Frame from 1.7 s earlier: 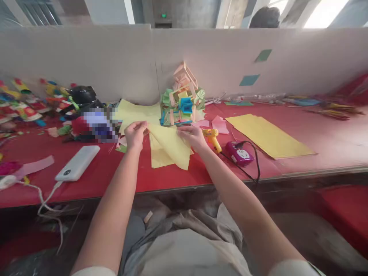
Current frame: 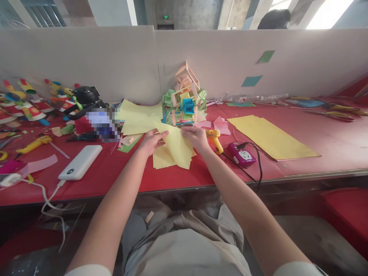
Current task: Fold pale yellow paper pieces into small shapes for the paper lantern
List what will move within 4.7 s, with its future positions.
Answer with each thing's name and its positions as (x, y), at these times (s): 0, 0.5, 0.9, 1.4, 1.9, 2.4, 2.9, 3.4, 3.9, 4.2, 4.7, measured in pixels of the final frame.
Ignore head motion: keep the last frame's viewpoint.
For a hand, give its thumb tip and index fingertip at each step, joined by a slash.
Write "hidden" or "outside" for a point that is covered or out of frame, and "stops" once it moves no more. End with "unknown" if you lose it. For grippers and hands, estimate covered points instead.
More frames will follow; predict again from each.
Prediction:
pale yellow paper piece: (177, 143) (177, 142) (176, 142) (175, 143) (174, 144) (174, 145) (174, 145) (176, 140) (178, 138) (178, 136) (180, 133)
left hand: (169, 131)/(166, 130) (163, 125)/(160, 131) (160, 124)/(158, 128) (157, 123)/(156, 126) (154, 124)/(153, 124) (151, 124)/(150, 124) (150, 122)/(149, 124) (167, 130)/(165, 132) (172, 132)/(169, 135) (170, 130)/(169, 136) (172, 130)/(170, 138)
right hand: (182, 131)/(180, 129) (183, 129)/(181, 128) (183, 130)/(180, 129) (181, 131)/(179, 130) (180, 133)/(178, 130) (180, 134)/(178, 132) (180, 134)/(178, 132) (184, 129)/(182, 127) (187, 128)/(184, 126) (187, 127)/(185, 125) (191, 125)/(189, 122)

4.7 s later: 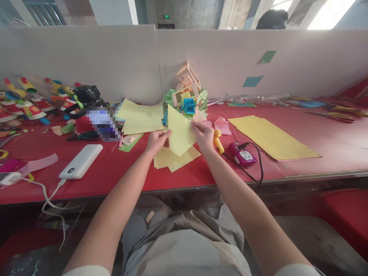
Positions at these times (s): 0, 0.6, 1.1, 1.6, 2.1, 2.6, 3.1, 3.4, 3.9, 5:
pale yellow paper piece: (181, 133) (183, 129) (181, 130) (173, 129) (175, 135) (167, 143) (167, 145) (171, 146) (165, 145) (161, 147)
left hand: (173, 130)/(171, 138) (179, 139)/(174, 138) (176, 138)/(173, 138) (163, 131)/(162, 133) (163, 134)/(164, 136) (158, 139)/(159, 142) (163, 138)/(164, 141) (169, 140)/(171, 142) (160, 135)/(163, 139) (166, 137)/(167, 138)
right hand: (192, 125)/(190, 122) (196, 123)/(194, 120) (194, 125)/(192, 121) (184, 131)/(183, 126) (176, 140)/(176, 137) (182, 132)/(182, 130) (178, 138)/(176, 137) (175, 140)/(172, 143) (178, 138)/(178, 141) (175, 138)/(181, 143)

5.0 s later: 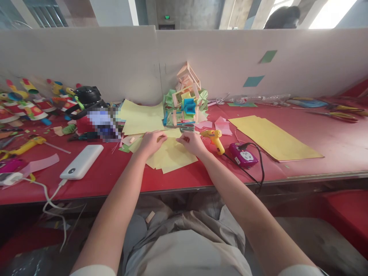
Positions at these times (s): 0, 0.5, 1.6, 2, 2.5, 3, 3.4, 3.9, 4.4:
pale yellow paper piece: (161, 147) (159, 146) (159, 148) (159, 148) (159, 148) (161, 157) (161, 156) (155, 149) (159, 156)
right hand: (175, 138)/(182, 144) (179, 137)/(178, 141) (184, 137)/(178, 134) (182, 136)/(179, 134) (182, 137)/(176, 129) (177, 142)/(175, 143) (178, 143)/(176, 143) (182, 140)/(181, 141) (176, 141)/(173, 143)

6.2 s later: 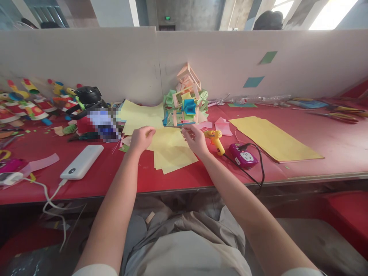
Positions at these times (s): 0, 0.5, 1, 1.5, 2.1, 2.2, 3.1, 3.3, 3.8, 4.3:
pale yellow paper piece: (165, 140) (173, 139) (172, 130) (172, 133) (172, 133) (173, 134) (175, 142) (176, 143) (172, 139) (178, 137)
left hand: (154, 130)/(156, 132) (158, 129)/(162, 131) (156, 124)/(152, 116) (158, 127)/(157, 126) (158, 126)/(155, 127) (159, 128)/(156, 126) (154, 137)/(160, 133) (154, 130)/(160, 137) (165, 138)/(163, 133) (172, 143)/(170, 135)
right hand: (183, 130)/(182, 129) (190, 122)/(176, 136) (181, 132)/(181, 131) (183, 129)/(182, 133) (184, 129)/(183, 133) (184, 129)/(182, 131) (184, 132)/(182, 130) (184, 133)/(180, 131) (185, 128)/(179, 128) (180, 132)/(180, 132)

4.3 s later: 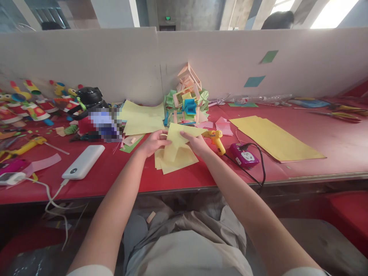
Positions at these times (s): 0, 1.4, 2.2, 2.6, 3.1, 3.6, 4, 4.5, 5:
pale yellow paper piece: (178, 136) (178, 134) (178, 135) (179, 134) (180, 133) (180, 132) (179, 131) (182, 128) (183, 127)
left hand: (173, 143)/(171, 134) (169, 129)/(167, 132) (167, 126)/(166, 128) (168, 126)/(167, 129) (171, 130)/(171, 131) (174, 133)/(174, 135) (175, 134)/(175, 137) (178, 138)/(176, 142) (178, 137)/(175, 141)

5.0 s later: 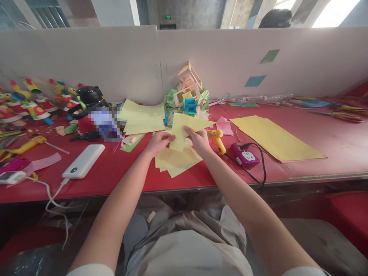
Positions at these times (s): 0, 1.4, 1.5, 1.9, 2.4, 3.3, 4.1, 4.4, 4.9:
pale yellow paper piece: (184, 126) (174, 130) (170, 130) (172, 138) (176, 151) (171, 147) (173, 149) stops
left hand: (178, 137)/(176, 140) (161, 133)/(160, 135) (157, 131)/(156, 133) (156, 133)/(156, 134) (168, 141)/(169, 143) (161, 137)/(162, 140) (166, 138)/(167, 138) (167, 140)/(168, 141) (159, 139)/(159, 141)
right hand: (186, 127)/(182, 128) (188, 126)/(185, 125) (186, 128)/(184, 125) (181, 131)/(179, 130) (176, 142)/(175, 144) (180, 143)/(179, 145) (179, 140)/(177, 141) (177, 140)/(173, 142) (180, 138)/(177, 141)

